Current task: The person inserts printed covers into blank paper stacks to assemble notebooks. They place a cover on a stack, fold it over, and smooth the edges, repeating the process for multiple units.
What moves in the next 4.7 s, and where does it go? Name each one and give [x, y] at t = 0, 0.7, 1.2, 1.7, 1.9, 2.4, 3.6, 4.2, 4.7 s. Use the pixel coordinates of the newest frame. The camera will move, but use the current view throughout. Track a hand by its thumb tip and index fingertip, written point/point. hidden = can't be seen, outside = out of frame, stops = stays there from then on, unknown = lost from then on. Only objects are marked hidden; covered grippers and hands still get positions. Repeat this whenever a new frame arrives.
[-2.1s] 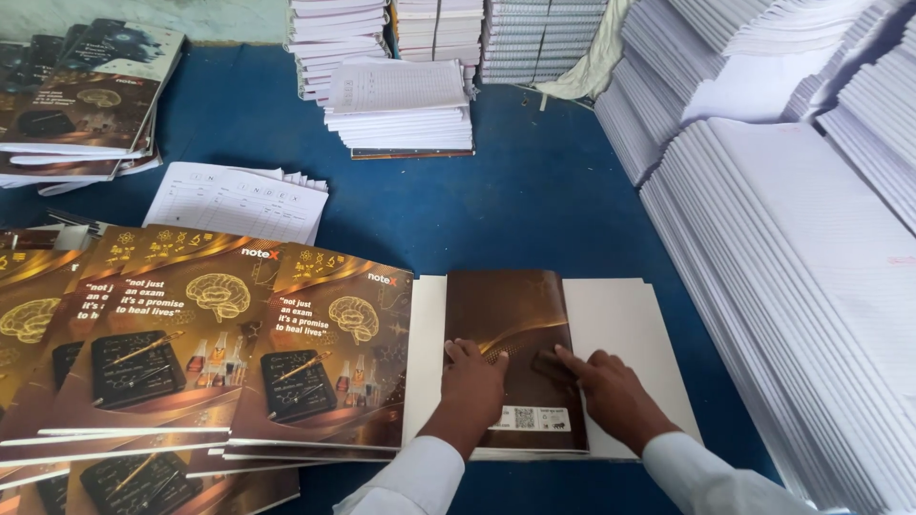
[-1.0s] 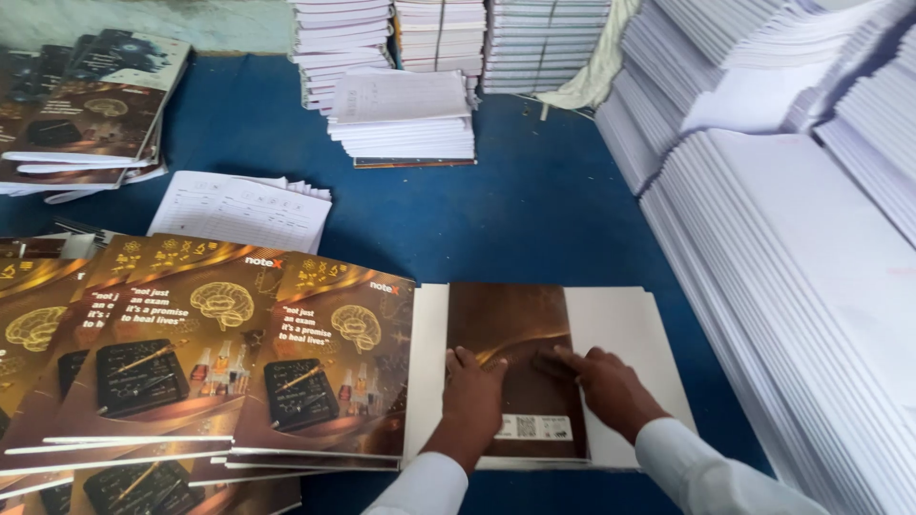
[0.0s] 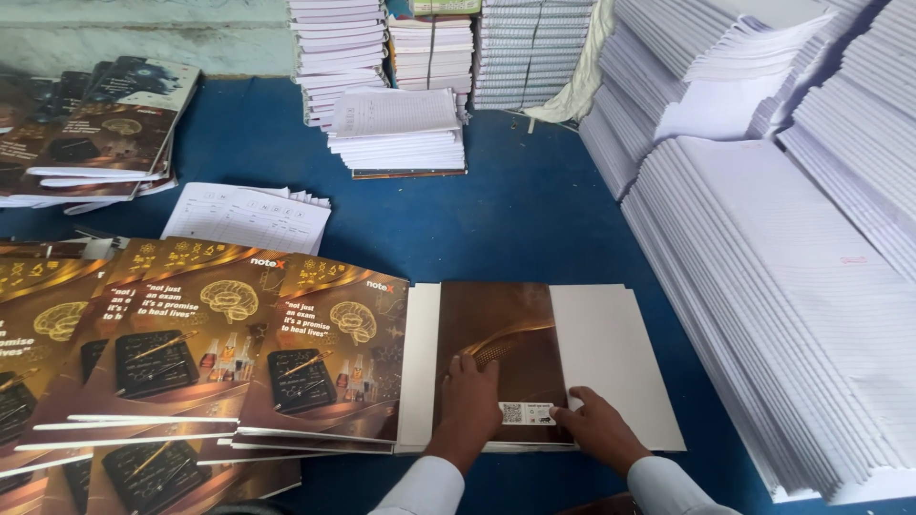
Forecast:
brown printed notebook cover with white inside: [499, 363] [432, 344] [352, 329] [339, 350] [338, 348] [326, 342] stops
brown printed notebook cover with white inside: [601, 358] [601, 358] [601, 358] [531, 365] [530, 361] [530, 353] [534, 321] [531, 343] [530, 345]
left hand: [488, 401]/[490, 365] [488, 348]/[443, 313] [306, 311]/[292, 323] [266, 341]/[255, 338] [274, 340]/[250, 320] [396, 337]/[379, 318] [416, 336]/[405, 346] [415, 363]/[406, 362] [425, 378]/[403, 374]
right hand: [555, 410]/[569, 396] [523, 403]/[521, 383] [619, 389]/[660, 401] [611, 398]/[668, 398] [623, 388]/[676, 389] [651, 358]/[662, 362] [661, 344]/[665, 344] [652, 360]/[658, 360] [648, 361]/[654, 362]

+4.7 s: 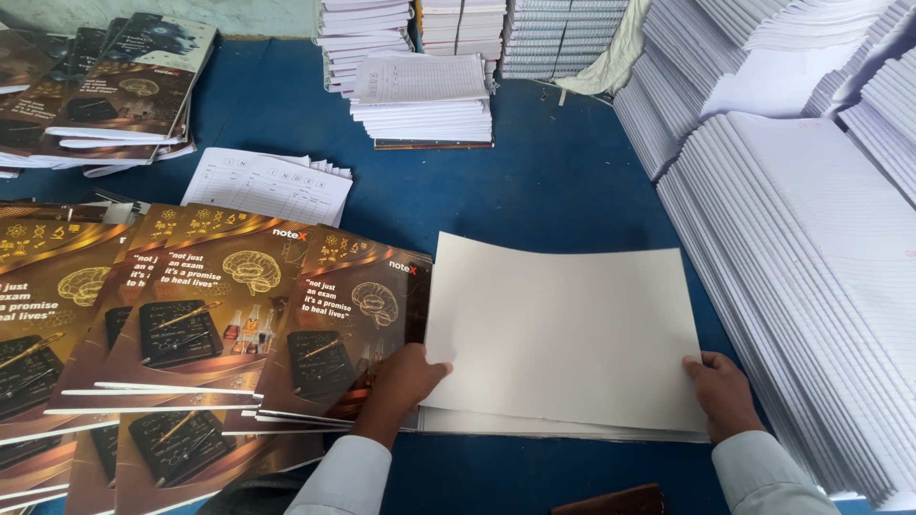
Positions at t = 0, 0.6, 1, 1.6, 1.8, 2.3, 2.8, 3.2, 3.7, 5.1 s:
brown printed notebook cover with white inside: [494, 422] [494, 422] [494, 422] [494, 422] [494, 422] [419, 366] [421, 383] [421, 383] [423, 386] [425, 397]
left hand: [448, 367]/[424, 362] [442, 354]/[425, 341] [441, 357]/[419, 347] [440, 349]/[437, 351] [445, 339]/[444, 348] [483, 351]/[484, 367] [482, 361]/[506, 379] [506, 371]/[519, 387] [493, 376]/[504, 389] [509, 379]/[529, 401]
right hand: [688, 357]/[692, 358] [679, 363]/[693, 371] [679, 364]/[691, 370] [669, 358]/[671, 370] [671, 356]/[670, 366] [661, 358]/[663, 365] [660, 359]/[665, 368] [656, 356]/[667, 362] [659, 383]/[681, 406] [661, 370]/[659, 383]

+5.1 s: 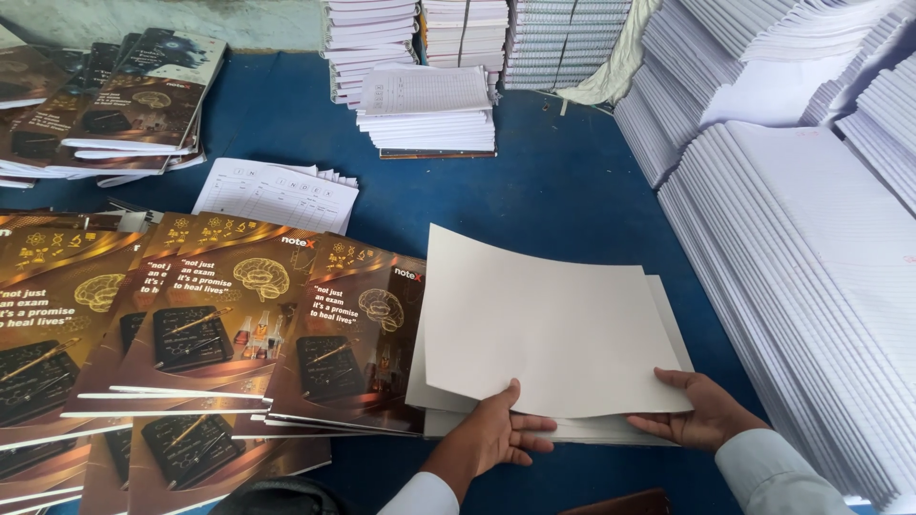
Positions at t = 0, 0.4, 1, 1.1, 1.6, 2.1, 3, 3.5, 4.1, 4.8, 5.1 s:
brown wooden creasing block: [617, 504] [617, 504] [617, 504] [617, 504] [617, 504] [617, 504] [617, 504] [617, 504] [617, 504] [617, 504] [598, 510]
brown printed notebook cover with white inside: [545, 335] [563, 320] [588, 336] [587, 335] [555, 331] [542, 334] [524, 340] stops
brown printed notebook cover with white inside: [426, 393] [631, 334] stops
left hand: [510, 380]/[530, 403] [503, 372]/[503, 382] [468, 359]/[464, 352] [466, 357]/[464, 350] [464, 364]/[461, 346] [459, 363]/[465, 350] [470, 360]/[464, 353] [468, 357]/[465, 350] [470, 360]/[476, 336] [516, 387]/[499, 351] [513, 383]/[514, 331]
right hand: [660, 371]/[658, 385] [677, 367]/[685, 377] [711, 335]/[717, 324] [711, 323]/[704, 319] [598, 330]/[589, 329] [555, 316]/[565, 286] [524, 334]/[538, 301] [523, 334]/[536, 302] [520, 338]/[548, 306] [564, 371]/[570, 365] [568, 509]/[598, 493]

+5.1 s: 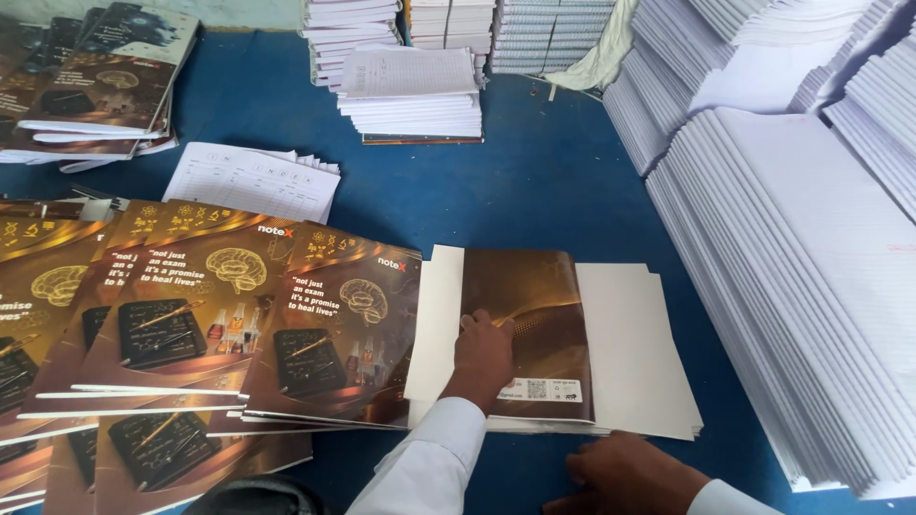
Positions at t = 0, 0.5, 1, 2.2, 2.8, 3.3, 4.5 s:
brown wooden creasing block: [590, 502] [571, 411] [580, 343] [574, 346] [587, 471] [598, 474] [598, 474]
brown printed notebook cover with white inside: [524, 333] [526, 332] [524, 333] [526, 333] [523, 336] [519, 331] [351, 296]
brown printed notebook cover with white inside: [630, 348] [630, 348] [630, 348] [630, 348] [630, 348] [630, 348] [540, 341]
left hand: [507, 376]/[508, 324] [507, 370]/[505, 334] [509, 348]/[528, 327] [507, 357]/[530, 324] [511, 357]/[525, 330] [575, 387]/[527, 328] [295, 322]/[272, 284]
right hand: [564, 503]/[593, 487] [593, 423]/[563, 403] [604, 352]/[579, 323] [591, 345]/[565, 328] [588, 470]/[580, 455] [581, 361]/[577, 374] [614, 383]/[680, 393]

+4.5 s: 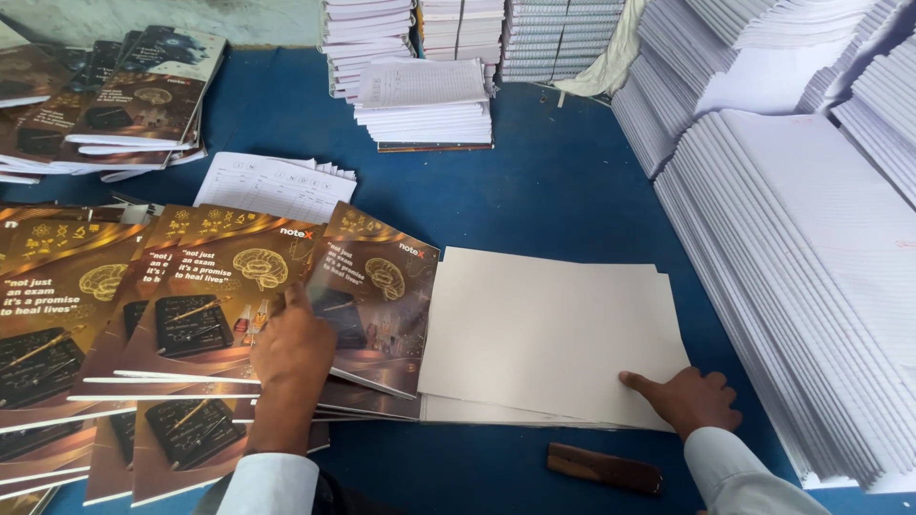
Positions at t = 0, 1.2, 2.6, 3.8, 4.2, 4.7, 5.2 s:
brown printed notebook cover with white inside: [365, 298] [326, 315] [356, 307] stops
brown printed notebook cover with white inside: [547, 339] [568, 337] [564, 325] [507, 315] [501, 323] stops
left hand: [314, 321]/[292, 287] [415, 387]/[387, 321] [446, 346]/[443, 344] [453, 342]/[457, 320] [463, 340]/[461, 339] stops
right hand: [621, 379]/[687, 389] [665, 358]/[708, 346] [683, 297]/[680, 299] [520, 338]/[554, 276] [504, 343]/[536, 284] [500, 348]/[533, 291] [499, 350]/[533, 293]

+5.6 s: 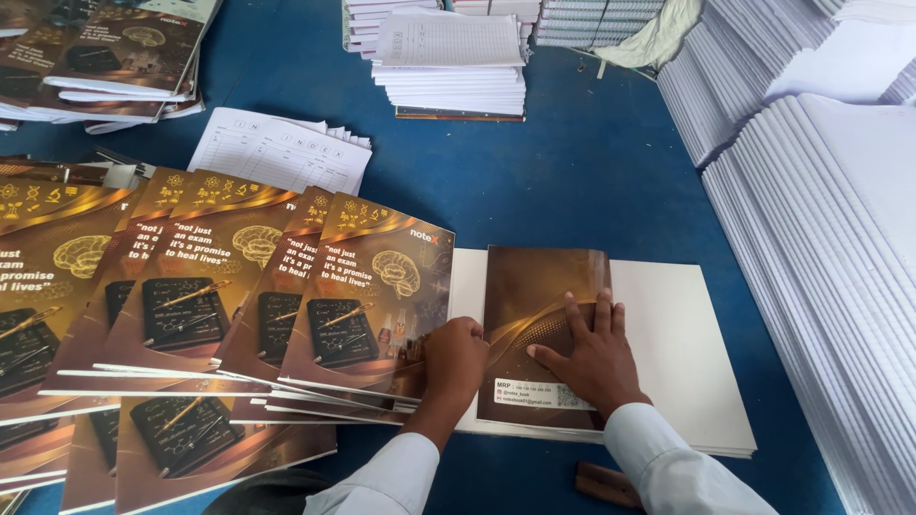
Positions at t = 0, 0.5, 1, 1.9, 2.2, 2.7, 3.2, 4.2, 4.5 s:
brown wooden creasing block: [613, 486] [613, 486] [613, 486] [597, 402] [599, 385] [602, 299] [596, 249] [625, 451] [644, 499]
left hand: [479, 339]/[481, 332] [498, 348]/[498, 344] [527, 365]/[512, 329] [527, 352]/[544, 319] [530, 353]/[545, 323] [528, 363]/[548, 328] [524, 360]/[543, 327] [534, 353]/[544, 332] [534, 352]/[540, 333]
right hand: [527, 351]/[569, 293] [534, 348]/[573, 298] [595, 350]/[599, 347] [628, 412]/[602, 386] [626, 397]/[608, 371] [627, 308]/[616, 288] [611, 254]/[609, 236] [647, 464]/[624, 436] [629, 432]/[631, 417]

